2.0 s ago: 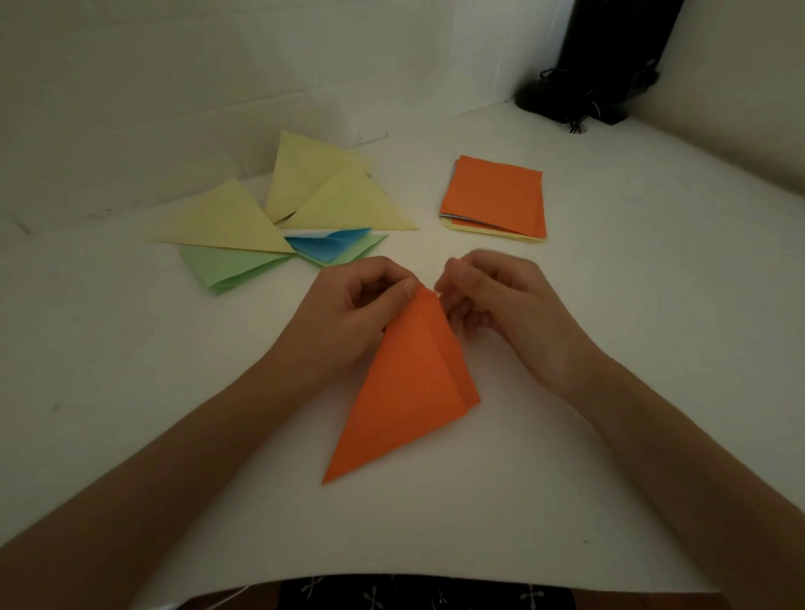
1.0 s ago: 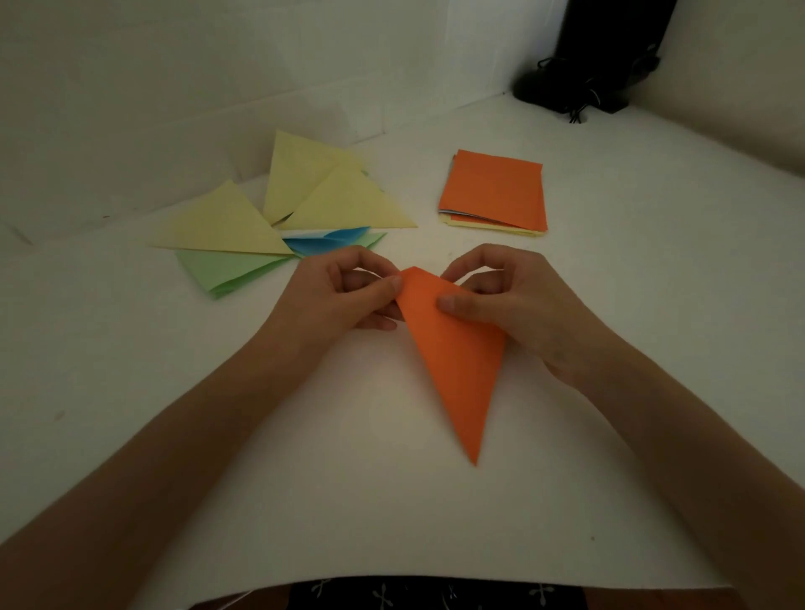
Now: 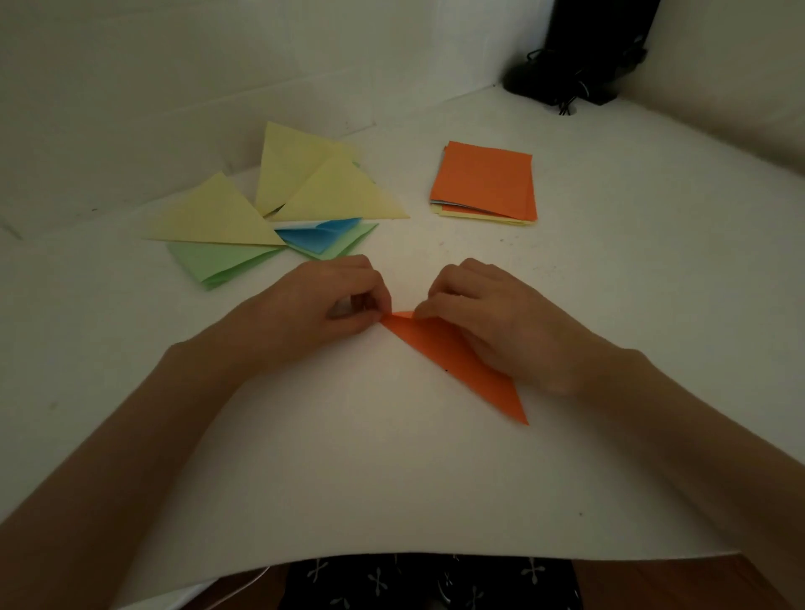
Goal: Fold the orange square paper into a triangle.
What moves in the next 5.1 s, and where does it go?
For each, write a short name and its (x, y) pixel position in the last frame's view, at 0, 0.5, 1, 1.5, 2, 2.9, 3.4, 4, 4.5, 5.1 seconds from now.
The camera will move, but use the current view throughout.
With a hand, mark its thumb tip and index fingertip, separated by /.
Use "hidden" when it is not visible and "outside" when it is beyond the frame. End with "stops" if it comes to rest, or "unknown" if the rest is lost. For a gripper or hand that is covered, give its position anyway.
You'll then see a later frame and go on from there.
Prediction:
orange paper sheet: (468, 356) (466, 359) (469, 352) (458, 351) (446, 308) (433, 310) (434, 313) (445, 331) (429, 321) (431, 308)
left hand: (378, 313)/(387, 311) (365, 330)/(372, 336) (365, 335)/(392, 319) (422, 314)/(405, 298) (409, 269)/(379, 244) (387, 252)/(382, 227) (371, 266)/(383, 252) (395, 284)/(394, 260) (378, 269)/(377, 254) (359, 263)/(381, 261)
right hand: (464, 310)/(419, 310) (480, 342)/(425, 323) (528, 329)/(476, 308) (423, 310)/(422, 295) (452, 255)/(449, 262) (463, 236)/(463, 245) (453, 266)/(455, 252) (442, 265)/(436, 265) (456, 258)/(445, 268) (462, 244)/(452, 243)

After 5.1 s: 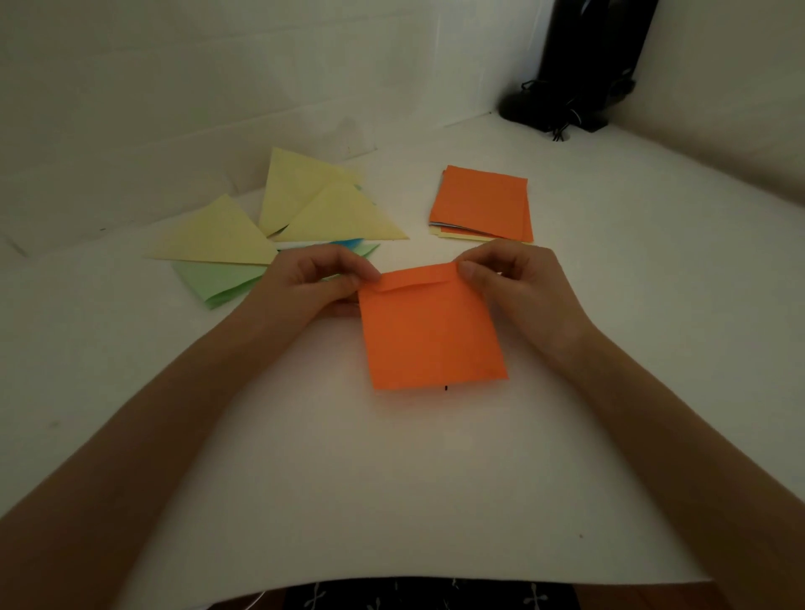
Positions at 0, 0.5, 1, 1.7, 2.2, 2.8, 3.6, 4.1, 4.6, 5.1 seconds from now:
orange paper sheet: (430, 327) (462, 301) (444, 297) (438, 308) (422, 313) (390, 268) (337, 224) (334, 213) stops
orange paper sheet: (483, 203) (483, 203) (483, 203) (483, 203) (483, 203) (483, 203) (481, 197) (436, 234) (442, 230) (427, 286)
left hand: (360, 283)/(382, 281) (385, 295)/(384, 283) (390, 284)/(383, 296) (392, 293)/(379, 301) (391, 294)/(376, 302) (339, 257)/(329, 266) (273, 249)/(293, 239) (415, 224)/(432, 226) (425, 249)/(425, 220) (417, 252)/(418, 214)
right hand: (460, 265)/(450, 264) (470, 260)/(460, 253) (455, 272)/(453, 246) (521, 336)/(463, 322) (450, 300)/(398, 292) (493, 223)/(475, 183) (470, 217)/(468, 220) (465, 274)/(453, 263) (487, 253)/(486, 258) (463, 270)/(472, 278)

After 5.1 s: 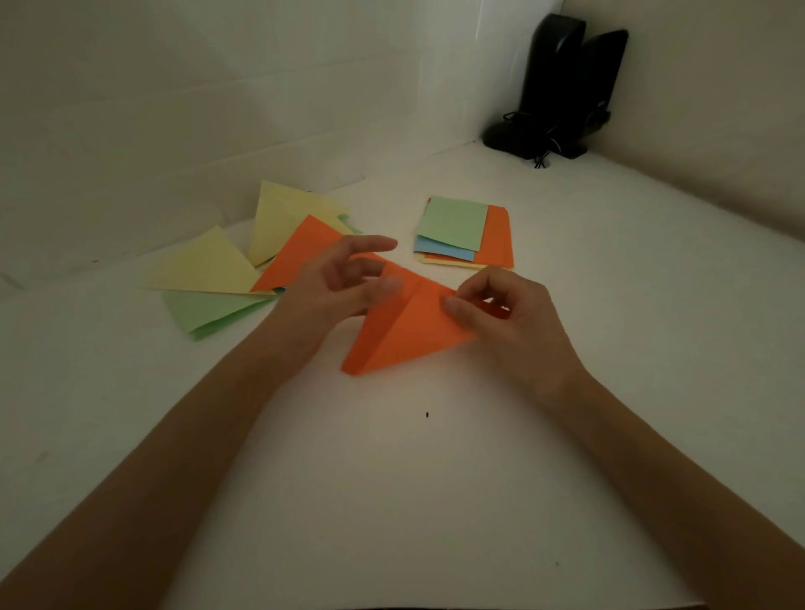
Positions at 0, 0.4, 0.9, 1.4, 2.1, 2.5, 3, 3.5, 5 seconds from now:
orange paper sheet: (407, 316) (409, 333) (409, 339) (401, 308) (406, 326) (401, 323) (397, 323) (403, 328) (394, 327)
left hand: (397, 283)/(399, 246) (424, 310)/(438, 288) (425, 308)/(436, 279) (390, 275)/(393, 262) (400, 295)/(414, 277) (391, 291)/(405, 274) (382, 292)/(398, 272) (391, 296)/(400, 275) (403, 383)/(387, 364)
right hand: (444, 299)/(452, 306) (442, 300)/(454, 304) (440, 304)/(456, 299) (463, 289)/(455, 290) (450, 295)/(458, 306) (464, 290)/(462, 301) (468, 285)/(459, 301) (469, 284)/(461, 296) (454, 316)/(468, 320)

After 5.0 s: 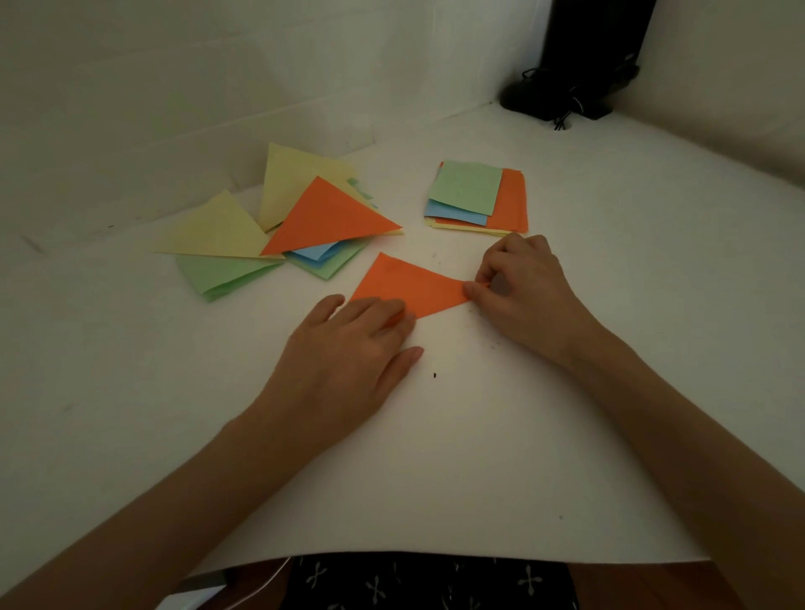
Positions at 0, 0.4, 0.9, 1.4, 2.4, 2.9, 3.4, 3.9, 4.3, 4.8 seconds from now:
orange paper sheet: (401, 288) (397, 293) (407, 239) (449, 323) (415, 345) (421, 354) (453, 361) (429, 332) (451, 323) (486, 323)
left hand: (410, 344)/(395, 328) (343, 343)/(332, 344) (380, 235)/(403, 238) (434, 286)/(443, 293) (427, 256)/(436, 266) (434, 263)/(441, 267) (436, 280)/(441, 283) (406, 255)/(410, 256) (410, 258)/(414, 255) (410, 295)/(409, 294)
right hand: (464, 280)/(478, 285) (467, 281)/(481, 286) (449, 270)/(461, 283) (457, 260)/(461, 252) (449, 271)/(439, 261) (445, 266)/(441, 273) (440, 262)/(442, 270) (451, 247)/(457, 245) (437, 281)/(442, 264) (461, 286)/(450, 274)

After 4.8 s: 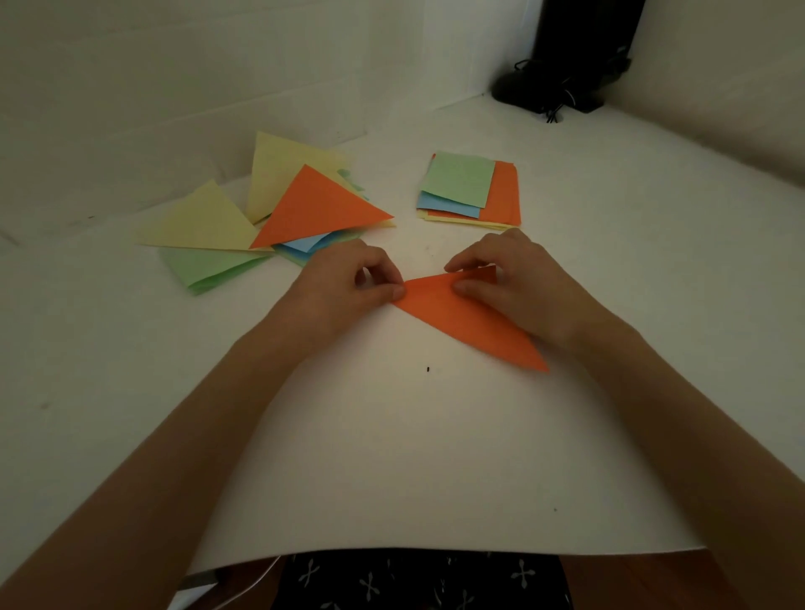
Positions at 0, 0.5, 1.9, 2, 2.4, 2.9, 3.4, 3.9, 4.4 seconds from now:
orange paper sheet: (479, 317) (479, 324) (486, 330) (489, 329) (467, 327) (481, 330) (470, 299) stops
left hand: (403, 289)/(402, 287) (402, 305)/(406, 295) (405, 327)/(420, 311) (404, 328)/(421, 313) (400, 332)/(407, 314) (434, 298)/(414, 273) (398, 266)/(408, 253) (399, 259)/(390, 232) (391, 273)/(412, 277)
right hand: (454, 280)/(443, 267) (489, 281)/(466, 288) (521, 311)/(482, 290) (532, 310)/(504, 294) (488, 321)/(455, 300) (449, 277)/(442, 280) (452, 265)/(449, 255) (465, 250)/(460, 255) (465, 254)/(460, 261)

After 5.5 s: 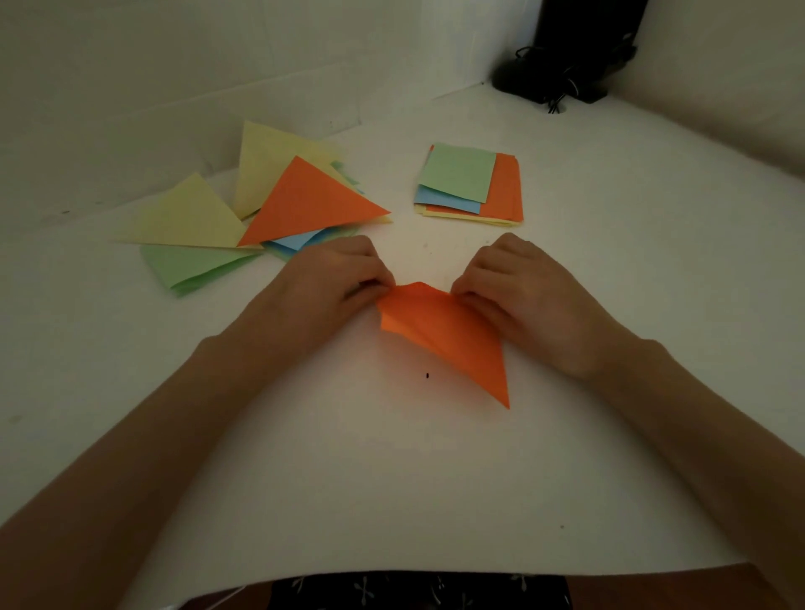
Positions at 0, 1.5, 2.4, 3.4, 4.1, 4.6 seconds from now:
orange paper sheet: (455, 333) (461, 339) (458, 342) (457, 326) (453, 311) (452, 307)
left hand: (382, 284)/(386, 283) (362, 301)/(395, 294) (403, 287)/(408, 289) (388, 285)/(391, 291) (368, 299)/(401, 280) (391, 279)/(400, 276)
right hand: (470, 289)/(461, 292) (523, 324)/(486, 309) (419, 285)/(419, 286) (421, 281)/(417, 285) (458, 261)/(451, 263) (457, 254)/(450, 257)

